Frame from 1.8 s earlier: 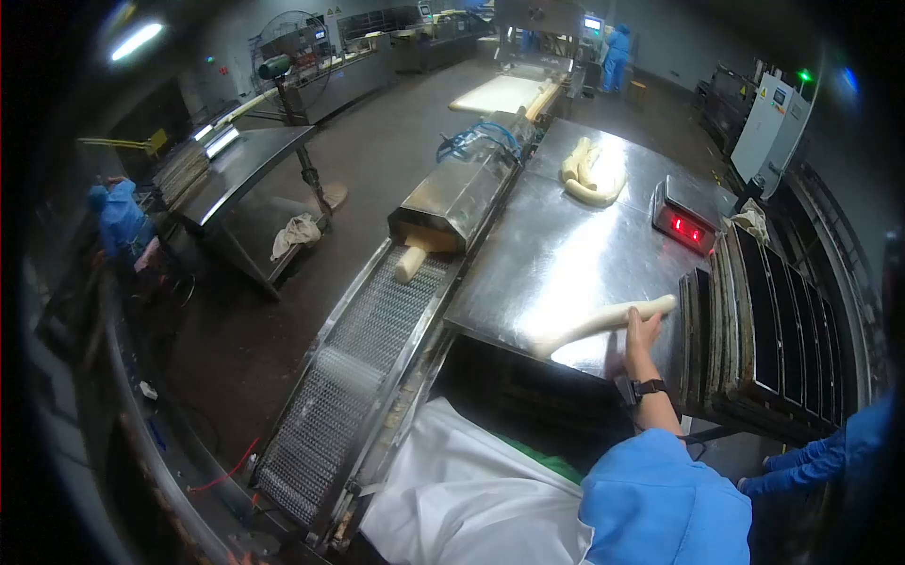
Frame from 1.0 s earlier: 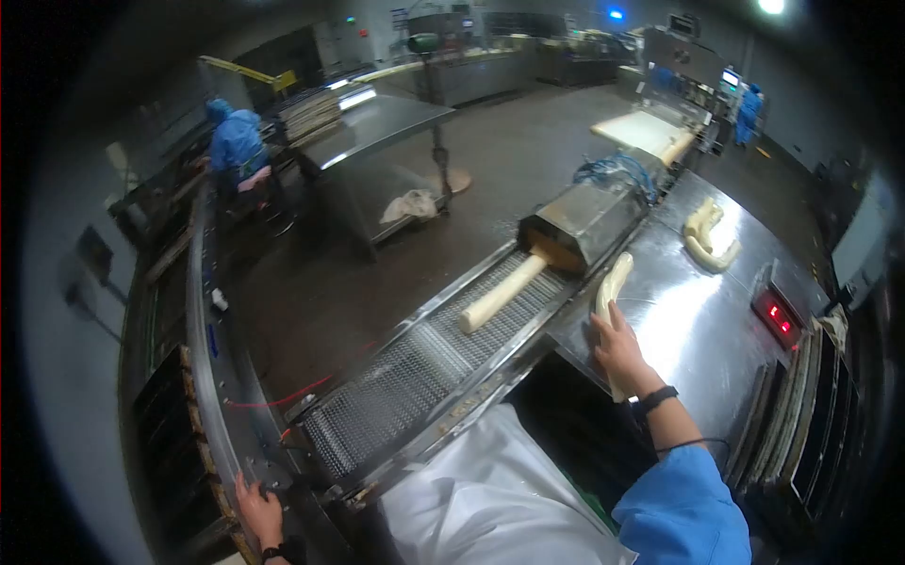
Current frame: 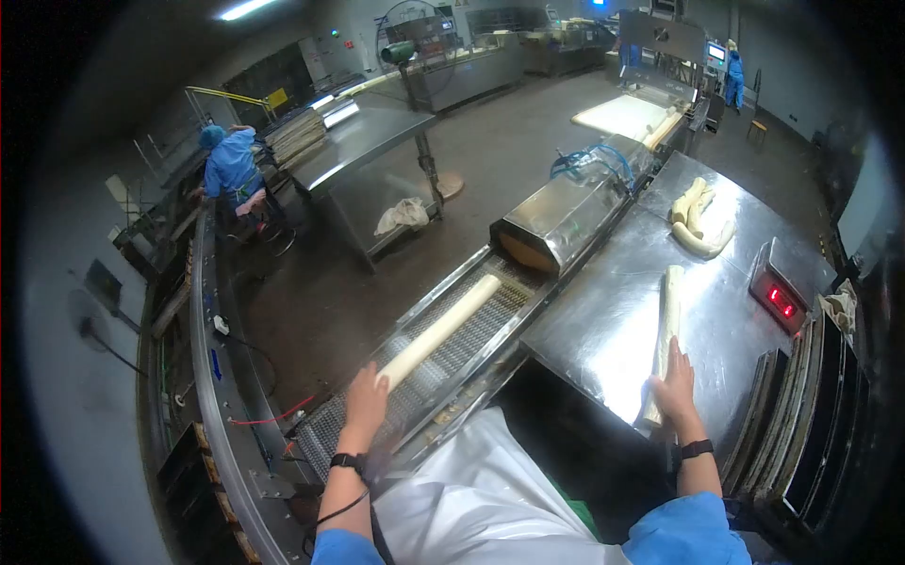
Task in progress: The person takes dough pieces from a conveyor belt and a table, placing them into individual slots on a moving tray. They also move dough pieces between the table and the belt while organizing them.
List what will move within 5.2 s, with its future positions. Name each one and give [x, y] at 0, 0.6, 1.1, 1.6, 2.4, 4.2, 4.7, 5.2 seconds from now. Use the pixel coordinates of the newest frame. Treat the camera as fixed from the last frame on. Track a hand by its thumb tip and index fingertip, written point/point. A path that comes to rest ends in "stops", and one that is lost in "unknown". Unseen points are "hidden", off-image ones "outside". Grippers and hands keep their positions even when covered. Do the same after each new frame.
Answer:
long dough piece: [669, 336] [633, 324] [631, 333] [584, 351] [424, 400] hidden hidden hidden
long dough piece: [436, 335] [413, 396] [164, 539] hidden hidden hidden hidden hidden
long dough piece: hidden [508, 275] [508, 275] [508, 275] [508, 275] outside outside hidden
long dough piece: hidden hidden hidden hidden hidden [397, 398] [412, 375] [376, 419]
left hand: [382, 380]/[370, 363] [393, 443]/[377, 434] [181, 560]/[178, 544] unknown
right hand: [652, 384]/[677, 339] [621, 360]/[640, 311] [630, 346]/[642, 307] [563, 305]/[571, 266] [456, 317]/[459, 278] [314, 440]/[280, 417] [408, 389]/[392, 379] [383, 425]/[368, 412]

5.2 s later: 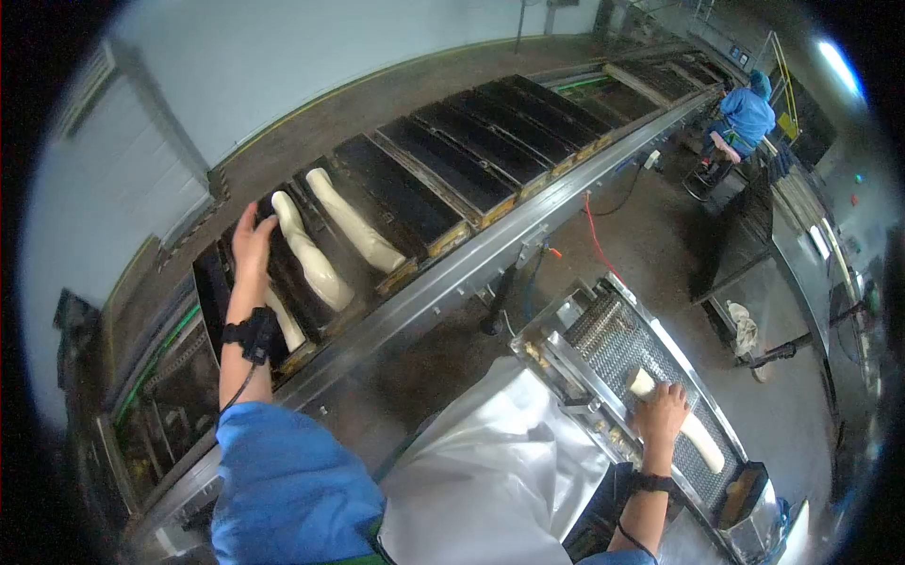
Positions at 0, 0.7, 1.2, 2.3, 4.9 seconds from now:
long dough piece: [682, 418] [681, 305] [385, 193] stops
long dough piece: hidden [717, 479] [717, 479] [310, 342] hidden
left hand: [268, 218]/[250, 206] [214, 327]/[224, 329] [247, 294]/[250, 295] [272, 265]/[287, 265] unknown
right hand: [650, 403]/[662, 387] [729, 294]/[723, 277] [645, 355]/[666, 296] [523, 530]/[523, 383] unknown

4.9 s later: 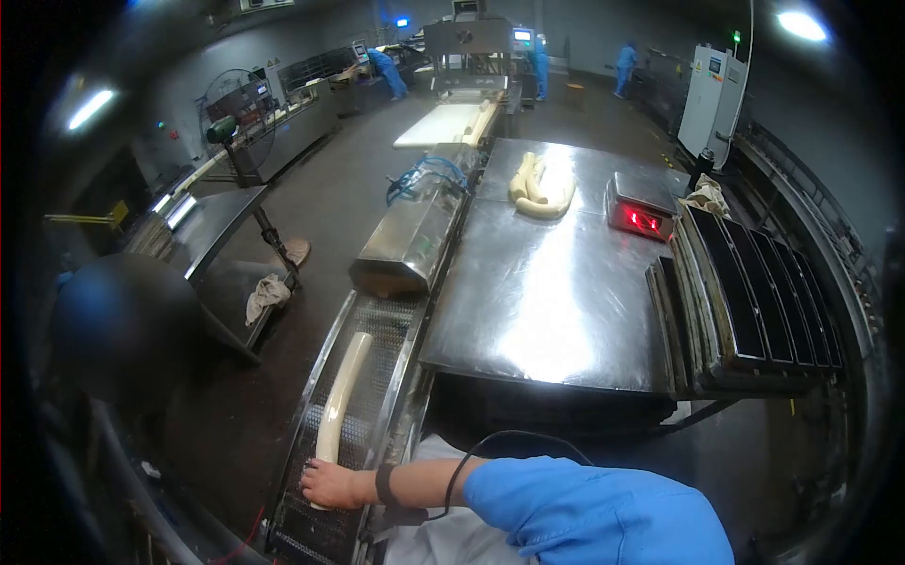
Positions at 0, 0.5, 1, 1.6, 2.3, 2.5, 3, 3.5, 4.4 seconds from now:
long dough piece: hidden hidden [546, 287] [546, 287] [546, 287] [546, 287] [493, 300] [495, 300] [525, 294]
long dough piece: hidden [356, 329] [356, 329] [321, 368] [544, 290] [539, 291] [481, 325] [476, 326] [506, 316]

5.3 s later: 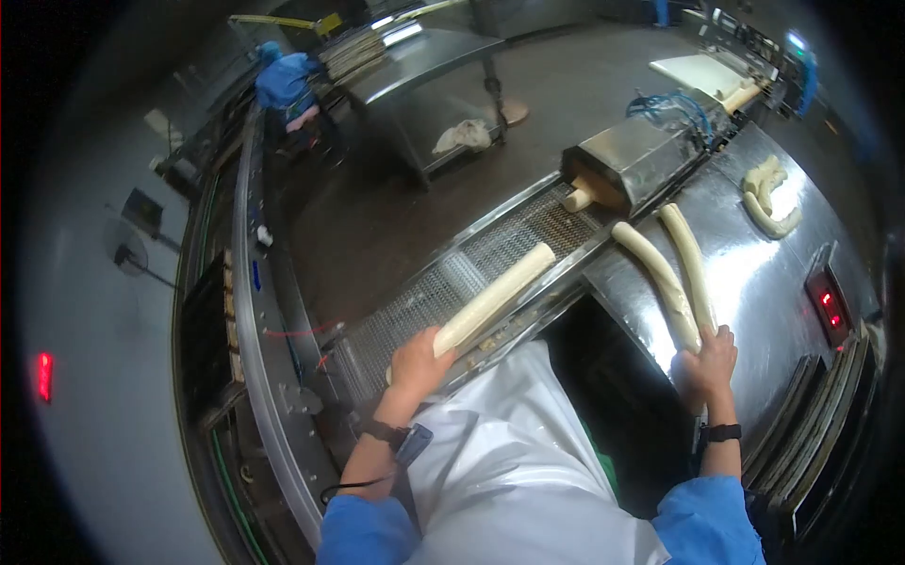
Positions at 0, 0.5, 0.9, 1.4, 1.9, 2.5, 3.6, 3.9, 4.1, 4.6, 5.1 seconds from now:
long dough piece: [696, 275] [687, 269] [667, 282] [151, 448] [181, 541] [181, 541] outside outside outside stops
long dough piece: [667, 285] [669, 275] [651, 281] [196, 426] outside stops
long dough piece: [478, 311] [132, 456] [176, 488] [194, 532] outside stops
long dough piece: [577, 201] [577, 201] [577, 201] [577, 201] [577, 201] [404, 225] [226, 524] stops
long dough piece: hidden hidden hidden hidden hidden hidden [518, 218] [497, 233] [474, 244] [460, 275] [633, 202]
left hand: [452, 349]/[439, 336] [204, 393]/[210, 371] [203, 439]/[209, 437] [221, 468]/[222, 489] [238, 512]/[241, 525] [264, 542]/[255, 550] [251, 550]/[247, 560] [271, 559]/outside [272, 556]/[269, 555] [251, 519]/[254, 518] [231, 410]/[217, 407]
right hand: [690, 355]/[701, 328] [689, 347]/[709, 323] [653, 335]/[657, 315] [235, 264]/[259, 269] [367, 336]/[352, 317] [309, 276]/[309, 252] [505, 243]/[486, 231] [501, 250]/[490, 243] [488, 289]/[466, 265] [490, 273]/[481, 256] [664, 213]/[658, 200]

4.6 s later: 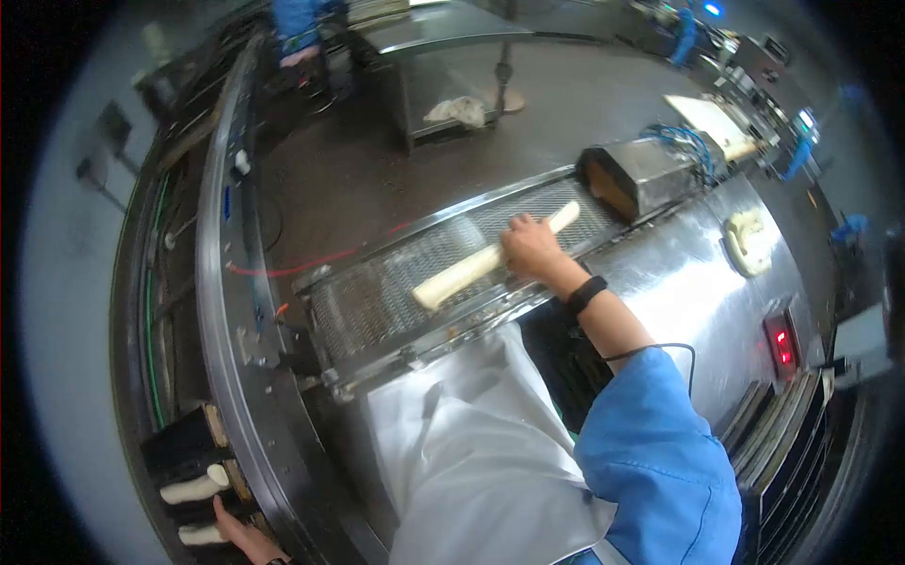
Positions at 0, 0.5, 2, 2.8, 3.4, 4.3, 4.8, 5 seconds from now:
long dough piece: [195, 487] [195, 487] [195, 487] [195, 487] [195, 487] [187, 520] [185, 531] [185, 531]
long dough piece: [495, 257] [626, 241] [613, 117] stops
long dough piece: hidden [603, 206] [603, 206] [603, 206] [312, 280] [152, 492] [151, 497] [153, 485]
long dough piece: hidden hidden hidden [530, 178] [530, 178] [425, 176] [355, 181] [328, 177]
left hand: [215, 500]/[214, 496] [197, 369]/[179, 363] [645, 354]/[683, 341] [572, 315]/[592, 274] [281, 301]/[288, 303] unknown
right hand: [516, 261]/[509, 241] [692, 251]/[685, 238] [767, 287]/[786, 272] [637, 268]/[647, 242] [525, 284]/[526, 239] unknown

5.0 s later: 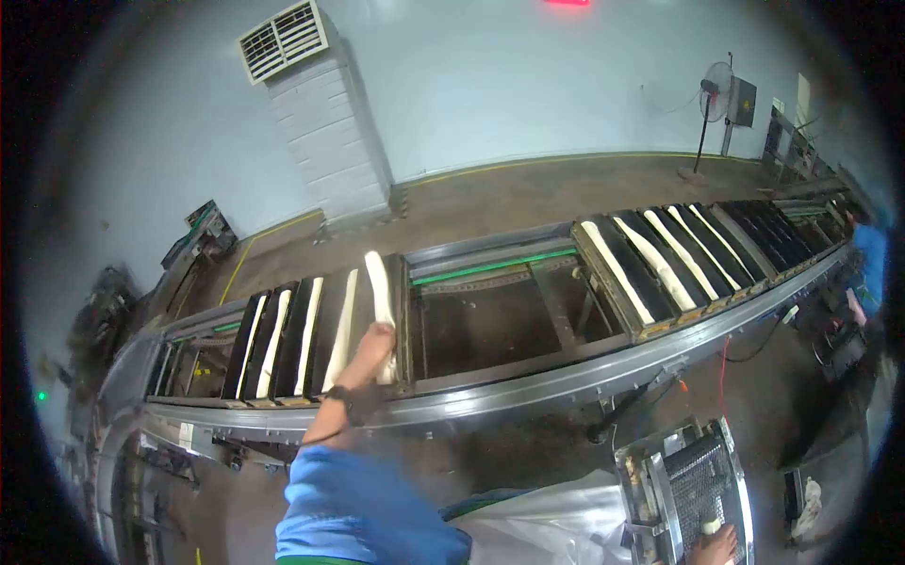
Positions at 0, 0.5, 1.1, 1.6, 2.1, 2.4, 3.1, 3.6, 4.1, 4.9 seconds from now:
long dough piece: [383, 308] [411, 320] hidden hidden hidden hidden hidden hidden hidden hidden
long dough piece: [713, 534] [765, 544] hidden hidden hidden hidden hidden hidden [681, 226] [681, 226]
long dough piece: hidden hidden hidden hidden hidden hidden hidden hidden [650, 236] [665, 220]
left hand: [390, 335]/[386, 327] [602, 338]/[615, 320] [748, 416]/[761, 414] [714, 363]/[729, 358] [725, 356]/[735, 348] [721, 351]/[732, 343] [718, 267]/[699, 247] [698, 231]/[681, 205] [673, 232]/[660, 217] [724, 256]/[705, 236]
right hand: [707, 531]/[727, 524] [790, 537]/[794, 529] unknown

